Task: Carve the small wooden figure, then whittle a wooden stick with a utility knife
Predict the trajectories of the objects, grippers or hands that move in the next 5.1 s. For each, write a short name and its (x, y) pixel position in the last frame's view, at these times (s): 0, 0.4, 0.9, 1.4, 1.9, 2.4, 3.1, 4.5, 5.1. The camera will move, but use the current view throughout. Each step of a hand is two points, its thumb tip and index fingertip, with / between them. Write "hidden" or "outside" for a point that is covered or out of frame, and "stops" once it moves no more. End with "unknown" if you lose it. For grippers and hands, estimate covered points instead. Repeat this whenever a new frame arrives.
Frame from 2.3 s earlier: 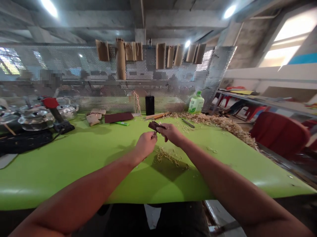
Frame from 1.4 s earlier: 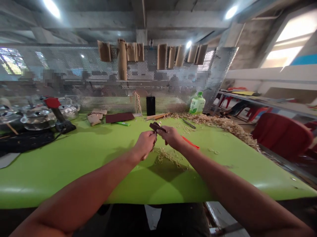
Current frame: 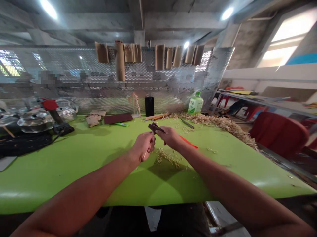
small carved wooden figure: (153, 135) (156, 133) (156, 134) (156, 135) (153, 133) (153, 122) (151, 118) (150, 118) (154, 119)
folded dark brown sandpaper: (155, 128) (158, 124) (158, 125) (157, 126) (154, 125) (176, 115) (172, 119) (167, 121) (169, 120)
left hand: (156, 137)/(153, 139) (157, 138)/(154, 139) (158, 138)/(155, 142) (158, 138)/(155, 143) (157, 136)/(153, 142) (156, 129)/(156, 128) (156, 127)/(152, 127) (151, 125)/(154, 123) (157, 128)/(158, 125)
right hand: (157, 130)/(159, 134) (158, 129)/(160, 133) (159, 129)/(160, 133) (158, 130)/(160, 134) (155, 128)/(158, 132) (175, 116)/(176, 120) (171, 120)/(171, 124) (166, 123)/(167, 128) (168, 122)/(169, 128)

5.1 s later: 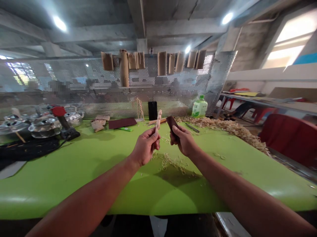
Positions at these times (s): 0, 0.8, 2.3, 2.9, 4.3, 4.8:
small carved wooden figure: (158, 124) (162, 135) (161, 135) (162, 137) (160, 135) (160, 135)
folded dark brown sandpaper: (172, 125) (170, 125) (165, 126) (167, 126) (162, 129) (162, 129)
left hand: (161, 133)/(162, 130) (164, 140)/(165, 133) (164, 140)/(164, 133) (164, 142)/(165, 135) (164, 140)/(166, 135) (164, 139)/(165, 137)
right hand: (172, 127)/(173, 133) (169, 131)/(174, 137) (166, 130)/(169, 136) (167, 130)/(171, 135) (164, 132)/(167, 137) (163, 133)/(166, 138)

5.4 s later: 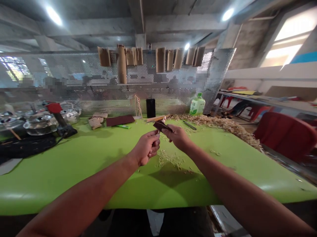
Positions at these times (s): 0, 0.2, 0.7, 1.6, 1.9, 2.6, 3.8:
small carved wooden figure: (158, 132) (160, 132) (158, 132) (157, 133) (158, 130) (156, 124) (128, 101)
folded dark brown sandpaper: (161, 126) (166, 122) (161, 124) (160, 127) (160, 128) (172, 121) (154, 136)
left hand: (162, 136)/(162, 134) (163, 138)/(163, 135) (161, 135)/(160, 132) (160, 136)/(159, 134) (162, 135)/(163, 132) (157, 130)/(158, 129) (133, 105)/(132, 109)
right hand: (163, 129)/(166, 134) (165, 125)/(170, 131) (162, 128)/(167, 133) (160, 131)/(164, 137) (163, 130)/(164, 133) (173, 123)/(173, 127) (154, 143)/(154, 144)

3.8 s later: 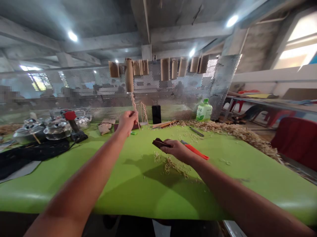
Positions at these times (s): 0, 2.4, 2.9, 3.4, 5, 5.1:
small carved wooden figure: (135, 109) (140, 112) stops
folded dark brown sandpaper: (160, 143) (152, 170) (151, 171) (153, 160) (160, 164) (162, 162)
flat wooden stick with dark edge: (162, 124) (162, 124) (162, 124) (162, 124) (170, 118) (168, 118)
left hand: (139, 112)/(138, 116) (140, 115)/(140, 117) (138, 112)/(140, 114) (158, 127)/(160, 128) (167, 121)/(166, 121) (167, 121)/(166, 121)
right hand: (160, 150)/(160, 150) (155, 181)/(147, 179) (156, 180)/(151, 180) (159, 171)/(158, 172) (163, 172)/(161, 169) (164, 170)/(162, 168)

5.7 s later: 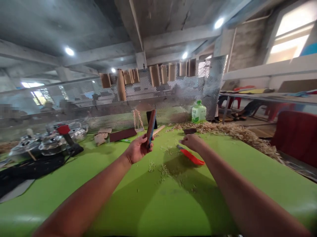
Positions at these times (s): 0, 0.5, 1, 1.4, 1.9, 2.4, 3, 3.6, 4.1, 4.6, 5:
orange-red utility knife: (191, 156) (190, 151) (162, 146) (160, 150) (158, 147) (161, 143) (163, 149) (189, 130) (163, 149) (171, 143) (177, 138)
flat wooden stick with dark edge: (151, 129) (144, 136) (150, 141) (153, 145) (149, 142) (149, 143) (155, 144) (160, 146) (155, 144) (155, 146) (164, 151)
left hand: (148, 139)/(151, 135) (143, 140)/(148, 140) (150, 144)/(153, 141) (158, 153)/(159, 147) (153, 151)/(154, 144) (152, 146)/(152, 146) (158, 153)/(156, 154) (162, 156)/(163, 153) (158, 153)/(159, 151) (159, 154)/(159, 149) (165, 161)/(164, 153)
right hand: (180, 141)/(184, 145) (184, 145)/(183, 145) (162, 144)/(162, 143) (160, 145)/(160, 148) (160, 148)/(160, 145) (160, 145)/(163, 146) (166, 148)/(168, 151) (185, 133)/(186, 136) (165, 148)/(167, 151) (172, 143)/(174, 145) (179, 139)/(180, 141)

